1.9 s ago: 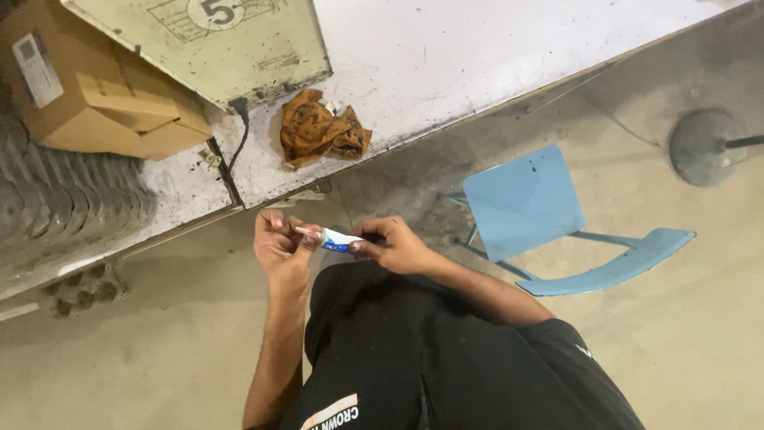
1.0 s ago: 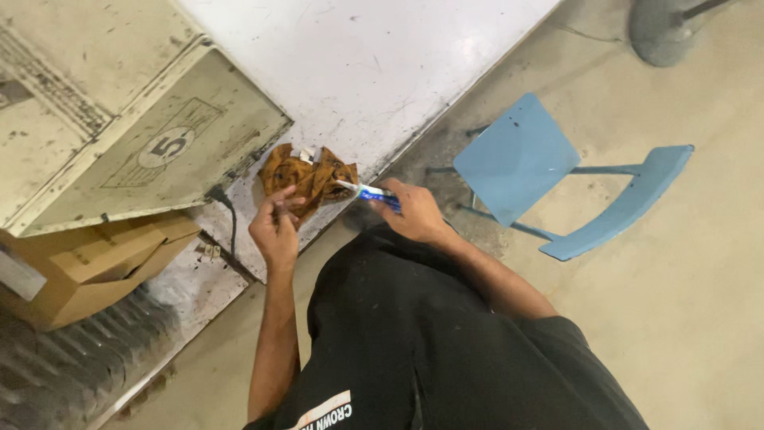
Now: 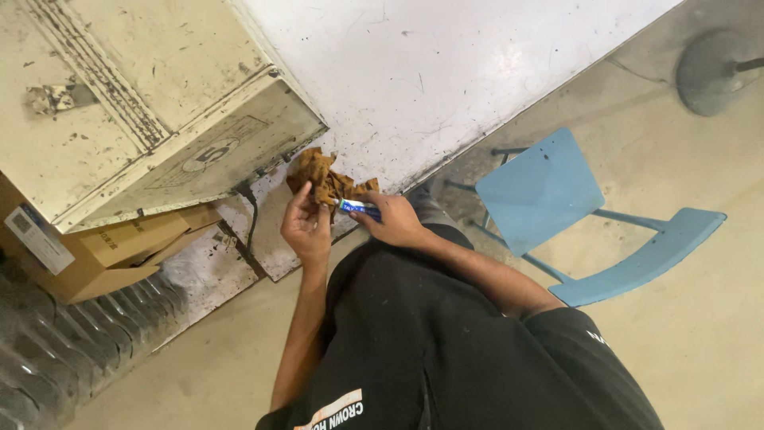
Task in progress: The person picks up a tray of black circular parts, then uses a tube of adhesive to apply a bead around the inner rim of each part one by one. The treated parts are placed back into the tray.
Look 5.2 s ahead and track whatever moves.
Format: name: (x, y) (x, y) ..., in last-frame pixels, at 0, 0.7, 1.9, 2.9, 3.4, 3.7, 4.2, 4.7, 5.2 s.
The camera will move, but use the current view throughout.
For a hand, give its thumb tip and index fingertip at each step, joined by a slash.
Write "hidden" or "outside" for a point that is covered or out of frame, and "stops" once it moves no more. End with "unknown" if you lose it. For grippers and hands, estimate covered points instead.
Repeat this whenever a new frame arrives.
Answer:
white and blue adhesive tube: (358, 208) (339, 210) (329, 215) (327, 228) (309, 224) (309, 235) (301, 234) (297, 246) (295, 245)
stained orange rag: (328, 180) (321, 182) (320, 193) (314, 207) (289, 207) (284, 208) (273, 209) (262, 211) (254, 210)
left hand: (324, 205)/(310, 189) (302, 203)/(300, 201) (296, 211)/(291, 202) (290, 216)/(283, 217) (256, 223)/(242, 223) (256, 230)/(240, 233) (251, 239)/(230, 236) (246, 238)/(227, 235) (248, 238)/(223, 239)
right hand: (352, 216)/(359, 200) (336, 217)/(341, 200) (324, 224)/(329, 206) (323, 241)/(321, 219) (355, 227)/(346, 202) (355, 229)/(344, 213) (341, 242)/(345, 239) (346, 242)/(340, 238) (344, 248)/(343, 237)

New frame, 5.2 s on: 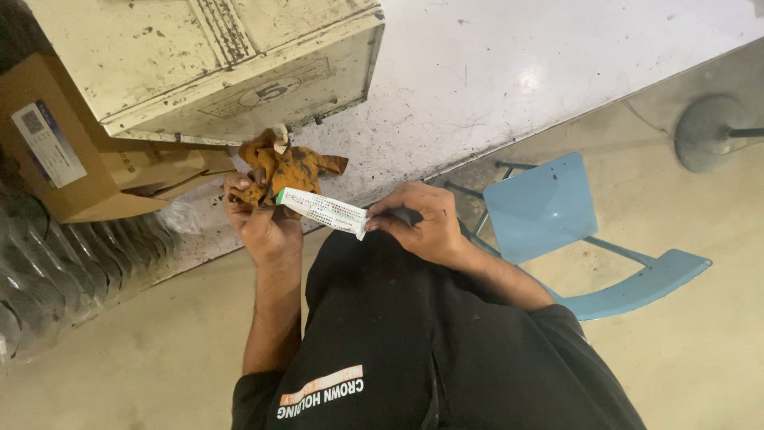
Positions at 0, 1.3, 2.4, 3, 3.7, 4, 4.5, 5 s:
white and blue adhesive tube: (321, 210) (315, 206) (300, 205) (294, 206) (314, 206) (316, 201) (331, 194) (334, 211)
stained orange rag: (284, 166) (273, 167) (265, 176) (261, 179) (279, 172) (284, 165) (292, 158) (289, 168)
left hand: (272, 194)/(246, 189) (266, 179)/(258, 177) (254, 183)/(247, 172) (253, 193)/(241, 167) (270, 182)/(264, 159) (269, 171)/(268, 154) (281, 162)/(273, 153) (289, 181)/(277, 175)
right hand: (372, 223)/(376, 212) (360, 211)/(343, 204) (341, 231)/(333, 230) (343, 228)/(328, 227) (352, 238)/(343, 240) (358, 236)/(349, 238) (359, 219)/(359, 219) (359, 222)/(360, 231)

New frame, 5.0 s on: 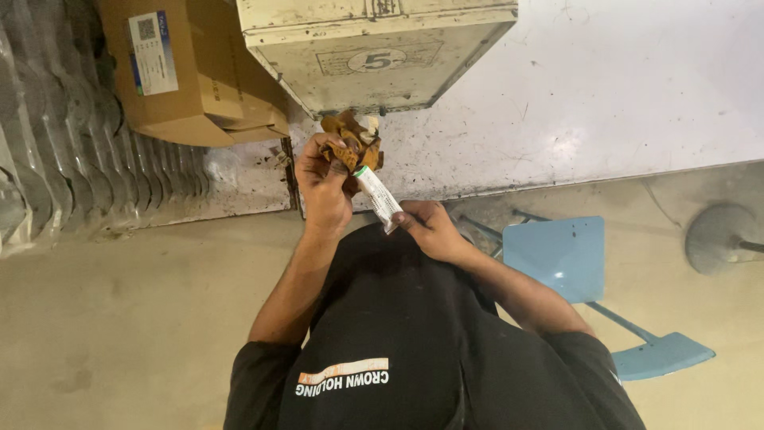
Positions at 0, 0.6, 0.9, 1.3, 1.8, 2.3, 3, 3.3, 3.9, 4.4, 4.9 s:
white and blue adhesive tube: (377, 197) (371, 204) (370, 205) (369, 206) (365, 218) (372, 218) (357, 209) (365, 208) (374, 198) (382, 201) (364, 195)
stained orange rag: (352, 143) (355, 155) (354, 152) (354, 155) (354, 164) (361, 162) (348, 160) (355, 158) (366, 146) (375, 150) (356, 149)
left hand: (349, 155)/(340, 146) (345, 159)/(339, 155) (340, 159)/(337, 156) (342, 164)/(337, 158) (335, 174)/(330, 169) (347, 177)/(339, 170) (324, 165)/(318, 158) (335, 160)/(330, 153) (349, 152)/(341, 145) (360, 158)/(355, 152) (339, 150)/(334, 132)
right hand: (394, 215)/(391, 225) (381, 228)/(378, 232) (383, 220)/(379, 227) (376, 236)/(377, 240) (385, 226)/(378, 226) (378, 245)/(377, 248) (376, 229)/(370, 224) (378, 228)/(376, 232) (382, 221)/(376, 225) (378, 233)/(380, 233) (392, 239)/(379, 230)

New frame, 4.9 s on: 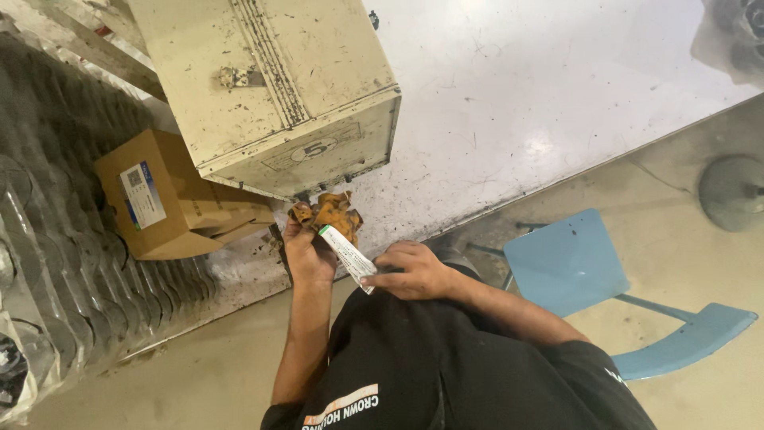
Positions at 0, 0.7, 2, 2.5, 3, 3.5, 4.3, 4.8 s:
white and blue adhesive tube: (346, 254) (346, 255) (350, 253) (357, 268) (366, 283) (368, 283) (372, 246) (392, 238)
stained orange rag: (331, 216) (333, 215) (334, 215) (345, 225) (351, 234) (345, 234) (336, 214) (347, 225)
left hand: (316, 222)/(308, 208) (316, 221)/(308, 202) (314, 211)/(307, 205) (330, 232)/(324, 213) (333, 235)/(329, 226) (329, 237)/(322, 231) (332, 235)/(324, 231) (348, 232)/(337, 230)
right hand: (381, 287)/(363, 282) (374, 292)/(367, 290) (377, 278)/(392, 270) (390, 300)/(369, 301) (393, 313)/(375, 317) (384, 328)/(378, 317) (391, 252)/(382, 239) (409, 242)/(415, 231)

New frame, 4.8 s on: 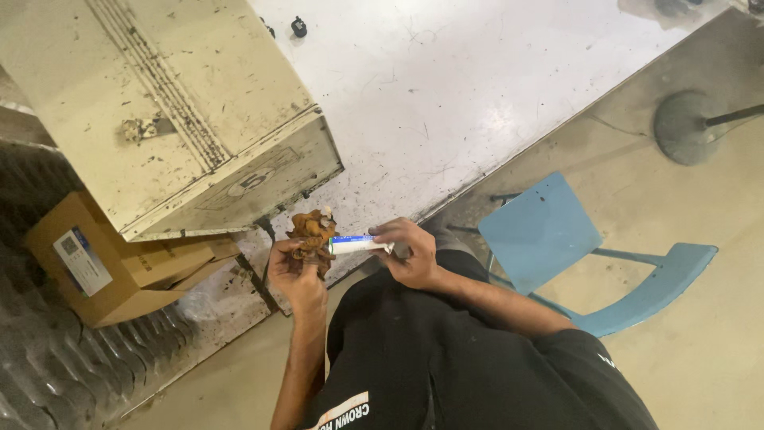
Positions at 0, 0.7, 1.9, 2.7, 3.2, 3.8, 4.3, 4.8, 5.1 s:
white and blue adhesive tube: (356, 245) (447, 157) (508, 84) (662, 92) (655, 100) (668, 92) (633, 101) (607, 115) (610, 117)
stained orange rag: (309, 240) (378, 194) (334, 230) stops
black circular stator part: outside outside outside outside outside outside (593, 62) (602, 76) (607, 74)
left hand: (312, 247)/(300, 248) (400, 177)/(392, 173) (357, 195)/(330, 186) (633, 0)/outside outside outside (593, 83)/(567, 51) (579, 86)/(583, 67) (595, 90)/(591, 74)
right hand: (373, 246)/(376, 235) (471, 151)/(463, 136) (522, 76)/(509, 77) (673, 99)/(662, 88) (667, 106)/(660, 98) (678, 102)/(674, 91) (646, 110)/(649, 97) (618, 123)/(628, 109) (619, 123)/(629, 110)

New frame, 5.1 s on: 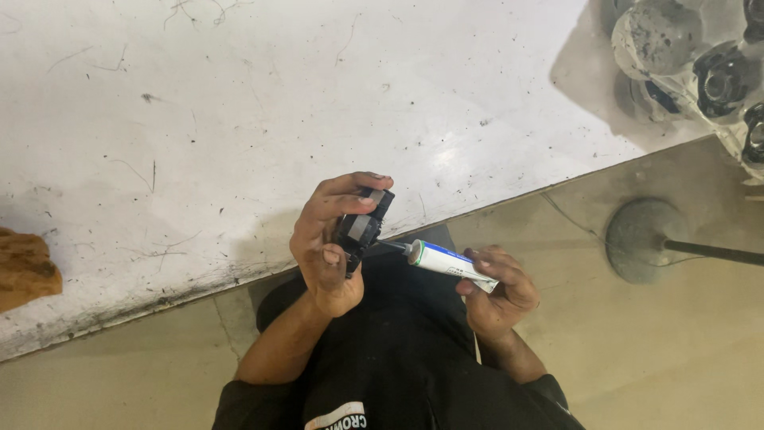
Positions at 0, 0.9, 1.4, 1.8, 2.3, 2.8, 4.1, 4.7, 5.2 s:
white and blue adhesive tube: (449, 264) (447, 272) (448, 274) (458, 274) (455, 274) (445, 271) hidden hidden (688, 95)
black circular stator part: (362, 227) (373, 231) (368, 233) (360, 232) (365, 232) (362, 229) (602, 57) (513, 72) (413, 90)
clear plastic tray of black circular parts: (704, 69) (704, 69) (704, 69) (704, 69) (704, 69) (704, 69) hidden hidden (493, 93)
left hand: (331, 251)/(369, 202) (347, 241)/(378, 208) (336, 242)/(367, 209) (313, 227)/(349, 186) (325, 219)/(363, 189) (322, 211)/(365, 191) unknown
right hand: (459, 280)/(479, 266) (455, 280)/(481, 282) (454, 283)/(481, 287) (472, 284)/(494, 283) (467, 284)/(489, 287) (463, 281)/(483, 282) unknown

